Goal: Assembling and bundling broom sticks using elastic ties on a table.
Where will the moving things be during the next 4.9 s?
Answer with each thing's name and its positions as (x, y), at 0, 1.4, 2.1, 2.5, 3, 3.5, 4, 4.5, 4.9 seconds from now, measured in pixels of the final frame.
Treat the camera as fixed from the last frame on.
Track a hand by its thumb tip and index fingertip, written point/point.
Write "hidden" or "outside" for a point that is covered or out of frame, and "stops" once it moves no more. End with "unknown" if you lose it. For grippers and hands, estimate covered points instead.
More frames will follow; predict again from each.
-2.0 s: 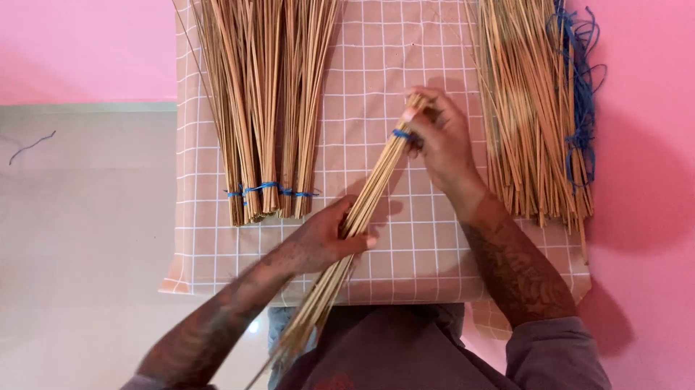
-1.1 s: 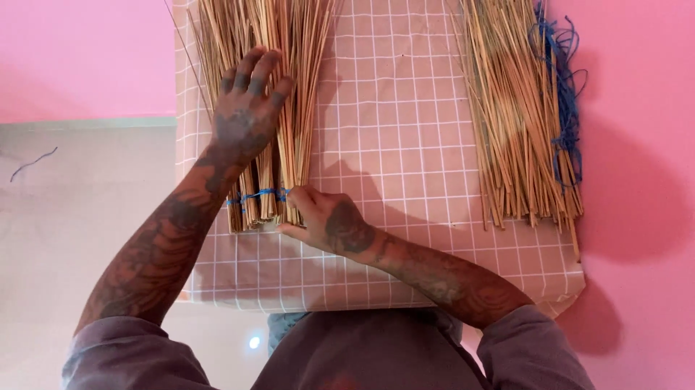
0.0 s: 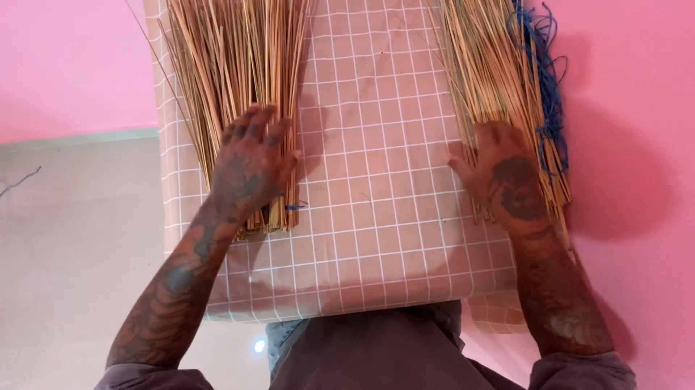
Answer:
thick bunch of untied sticks: hidden hidden hidden (488, 80) (494, 77) (497, 75) (493, 72) (524, 70) (538, 69)
left hand: (302, 152)/(291, 119) (415, 222)/(416, 209) (409, 219)/(411, 209) stops
right hand: (448, 160)/(475, 131) (473, 137)/(501, 101) (474, 131)/(499, 94) (475, 128)/(494, 87) (479, 124)/(493, 83) (478, 117)/(493, 79) (496, 105)/(508, 67) (527, 101)/(532, 58) (528, 98)/(546, 54)

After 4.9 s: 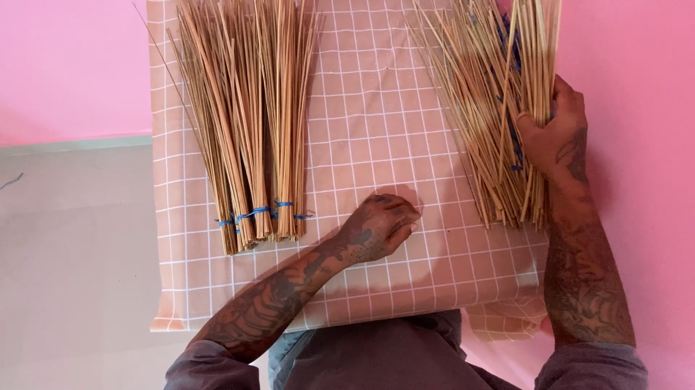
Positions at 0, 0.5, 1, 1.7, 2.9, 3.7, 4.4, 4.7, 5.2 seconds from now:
thick bunch of untied sticks: (538, 89) (545, 86) (560, 85) (616, 71) (429, 84) (422, 71) (448, 71) (405, 76) (352, 78)
left hand: (413, 227)/(419, 219) (413, 226)/(419, 219) (414, 226)/(421, 215) (420, 207)/(427, 195) (413, 169)/(421, 131) (408, 164)/(396, 166) (417, 174)/(412, 166) (395, 166)/(392, 167) (430, 166)/(429, 125)
right hand: (528, 115)/(545, 76) (516, 112)/(543, 94) (547, 119)/(551, 113) (572, 86)/(573, 53) (368, 128)/(378, 117) (376, 90)/(399, 79) (385, 88)/(410, 111) (358, 103)/(371, 128) (338, 142)/(355, 124)

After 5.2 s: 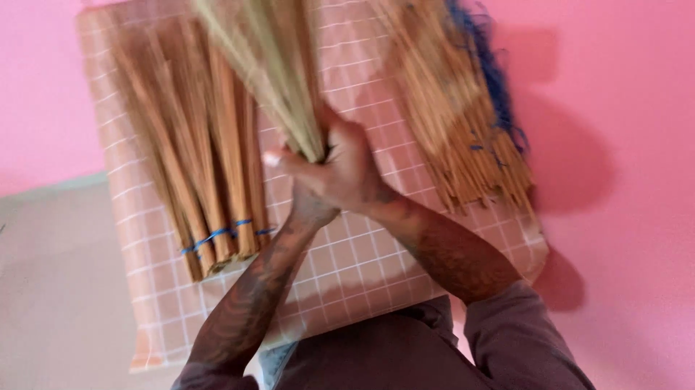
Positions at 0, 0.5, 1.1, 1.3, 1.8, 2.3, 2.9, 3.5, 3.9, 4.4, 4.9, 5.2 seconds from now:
thick bunch of untied sticks: (285, 87) (308, 81) (345, 71) (346, 70) (346, 77) (229, 91) (237, 88) (299, 83) (290, 76) (296, 81) (301, 84) (312, 80)
left hand: (387, 164)/(380, 122) (410, 161)/(407, 126) (388, 166)/(378, 131) (376, 167)/(366, 134) (360, 165)/(355, 176) (313, 113)/(309, 145) (319, 123)/(322, 140) (359, 142)/(357, 156) (328, 120)/(323, 97) (324, 104)/(333, 133) (333, 112)/(339, 138) (338, 122)/(341, 120)
right hand: (271, 154)/(288, 134) (294, 145)/(299, 111) (304, 140)/(323, 156) (297, 146)/(319, 163) (308, 157)/(311, 135) (391, 213)/(389, 122) (341, 192)/(355, 138) (323, 178)/(317, 179) (323, 169)/(320, 174) (330, 167)/(323, 176) (329, 153)/(316, 150) (337, 145)/(323, 145)

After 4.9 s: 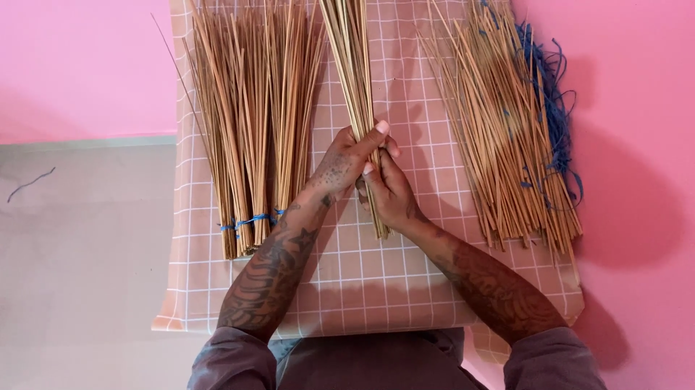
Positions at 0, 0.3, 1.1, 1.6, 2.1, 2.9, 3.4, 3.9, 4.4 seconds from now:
thick bunch of untied sticks: (358, 92) (368, 89) (379, 96) (394, 103) (383, 106) (394, 109) (390, 109) (394, 109) (388, 110)
thin bunch of untied sticks: hidden hidden hidden (356, 104) (338, 105) stops
left hand: (387, 124)/(387, 150) (389, 133)/(390, 132) (364, 148)/(370, 156) (366, 152)/(367, 156) (369, 154)/(372, 159) (354, 151)/(363, 153) (373, 157)/(373, 163) (352, 146)/(365, 151) (370, 154)/(372, 157)
right hand: (372, 162)/(359, 157) (381, 156)/(366, 153) (377, 157)/(370, 166) (386, 159)/(380, 169) (378, 163)/(370, 168) (380, 161)/(380, 171) (368, 162)/(369, 168) stops

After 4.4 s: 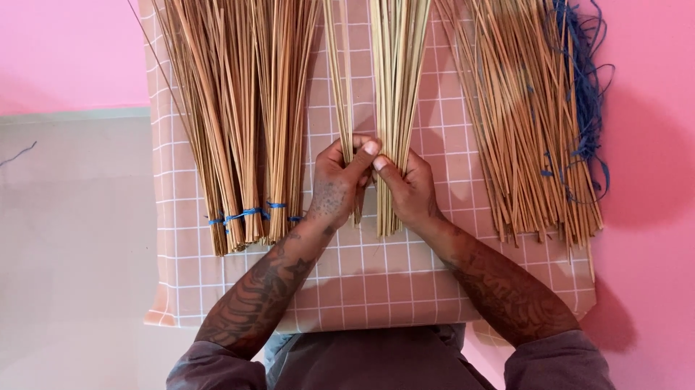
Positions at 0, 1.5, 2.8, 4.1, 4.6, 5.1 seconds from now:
thick bunch of untied sticks: (396, 91) (402, 90) (404, 91) (408, 91) stops
left hand: (374, 143)/(376, 146) (373, 144)/(376, 144) (377, 145)/(377, 152) (377, 147)/(379, 146) (362, 137)/(372, 143) (354, 138)/(368, 136)
right hand: (377, 154)/(378, 163) (382, 150)/(377, 156) (377, 155)/(371, 158) (376, 155)/(368, 153) (385, 153)/(378, 159) (387, 156)/(382, 162)

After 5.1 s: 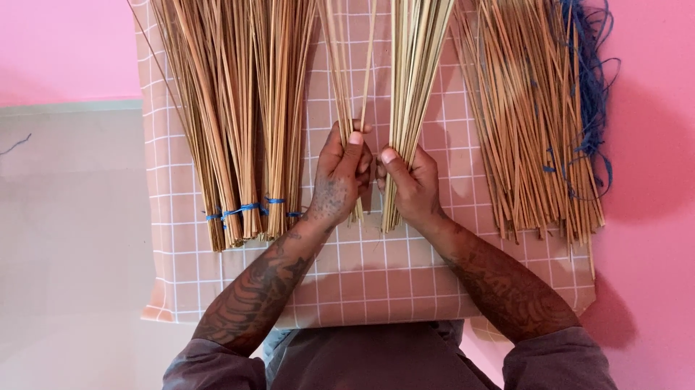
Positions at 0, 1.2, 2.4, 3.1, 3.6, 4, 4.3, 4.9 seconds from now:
thin bunch of untied sticks: (343, 82) (323, 82) (280, 130) (315, 88) (326, 85) (318, 84) (307, 84) (325, 86)
left hand: (354, 132)/(369, 130) (349, 128)/(358, 128) (365, 167)/(360, 175) (380, 145)/(383, 145) (378, 141)/(377, 146) (358, 128)/(370, 133) (344, 128)/(358, 127) (377, 142)/(377, 140)
right hand: (388, 150)/(382, 157) (386, 153)/(382, 162) (388, 152)/(384, 164) (374, 151)/(372, 164) (381, 153)/(377, 164) (378, 154)/(374, 162) stops

